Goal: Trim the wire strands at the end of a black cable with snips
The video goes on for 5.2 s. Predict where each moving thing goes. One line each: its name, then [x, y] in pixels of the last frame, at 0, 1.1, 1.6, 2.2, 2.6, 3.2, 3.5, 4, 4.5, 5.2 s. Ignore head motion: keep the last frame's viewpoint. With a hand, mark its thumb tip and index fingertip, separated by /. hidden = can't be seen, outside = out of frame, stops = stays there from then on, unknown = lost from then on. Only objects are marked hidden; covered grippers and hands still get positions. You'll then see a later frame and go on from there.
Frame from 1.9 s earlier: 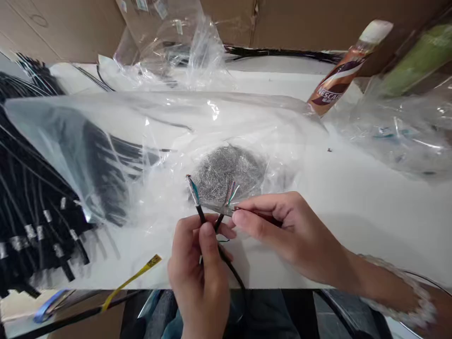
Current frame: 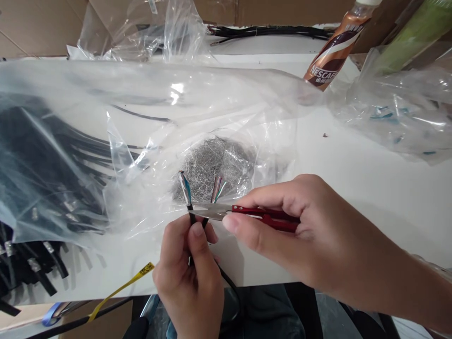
black cable with yellow tag: [205, 247] [199, 235] [198, 237] [197, 232] [197, 233] [200, 232] [202, 231] [200, 232] [194, 233] [196, 232]
red-handled snips: [244, 213] [224, 209] [221, 209] [226, 205] [225, 205] [226, 202] [235, 197] [240, 191] [230, 195] [232, 197]
left hand: [195, 225]/[208, 237] [192, 217]/[207, 241] [192, 216]/[205, 246] [191, 216]/[207, 237] [191, 219]/[208, 233] [197, 213]/[210, 231] [200, 212]/[210, 231] [199, 207]/[216, 211] [190, 213]/[203, 209] [193, 213]/[203, 206]
right hand: [222, 218]/[251, 253] [208, 221]/[227, 226] [204, 218]/[231, 230] [211, 214]/[234, 231] [209, 215]/[224, 234] [210, 207]/[221, 228] [213, 198]/[243, 221] [218, 189]/[242, 211] [213, 197]/[228, 219] [215, 194]/[229, 221]

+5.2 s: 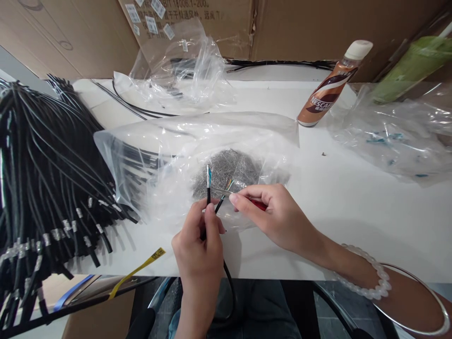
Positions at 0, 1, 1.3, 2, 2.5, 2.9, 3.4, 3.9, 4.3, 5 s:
black cable with yellow tag: [212, 224] [210, 222] [210, 223] [212, 222] [212, 222] [213, 229] [204, 236] [191, 268] [213, 268] outside
red-handled snips: [242, 199] [240, 195] [242, 196] [247, 193] [252, 180] [230, 170] [214, 168] [225, 176] [235, 260] hidden
left hand: [211, 209]/[217, 205] [208, 208]/[216, 206] [209, 208]/[217, 206] [211, 210]/[218, 206] [210, 210]/[218, 206] [211, 216]/[221, 215] [201, 215]/[214, 220] [193, 247]/[205, 266] [186, 277]/[210, 291] unknown
right hand: [230, 195]/[238, 217] [230, 196]/[239, 219] [226, 200]/[238, 219] [230, 198]/[243, 220] [241, 181]/[250, 202] [215, 184]/[221, 187] [190, 194]/[208, 190] [190, 227]/[201, 203] unknown

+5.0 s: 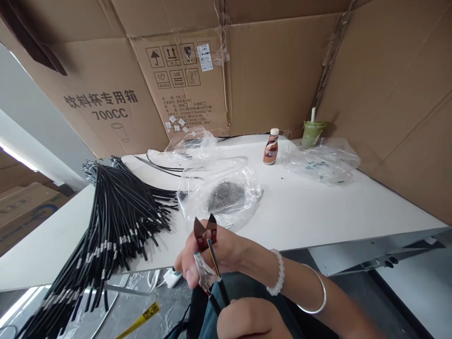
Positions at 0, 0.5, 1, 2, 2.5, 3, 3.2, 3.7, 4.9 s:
black cable with yellow tag: [227, 254] [233, 271] [237, 274] [234, 279] [204, 259] [181, 244] [176, 248] [175, 254] [157, 282]
red-handled snips: [206, 234] [263, 188] [250, 218] [250, 211] [326, 142] [312, 161] [300, 183] [321, 195] [275, 268]
right hand: [195, 291]/[184, 273] [242, 202]/[241, 206] [233, 251]/[234, 237] [237, 226]/[243, 226] [318, 147]/[324, 150] [306, 162]/[314, 169] [296, 182]/[305, 186] [307, 197]/[307, 219] [269, 249]/[263, 247]

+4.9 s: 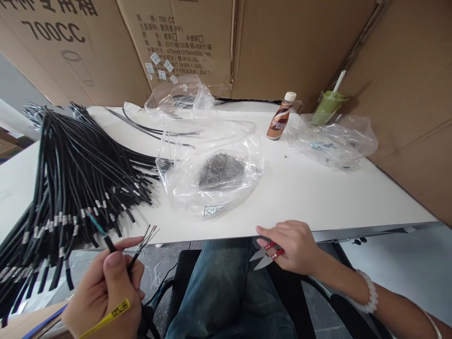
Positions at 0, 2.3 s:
black cable with yellow tag: [124, 271] outside
red-handled snips: [268, 253] [189, 249]
left hand: [119, 248]/[136, 240] outside/[28, 318]
right hand: [265, 235]/[257, 230] [185, 246]/[178, 204]

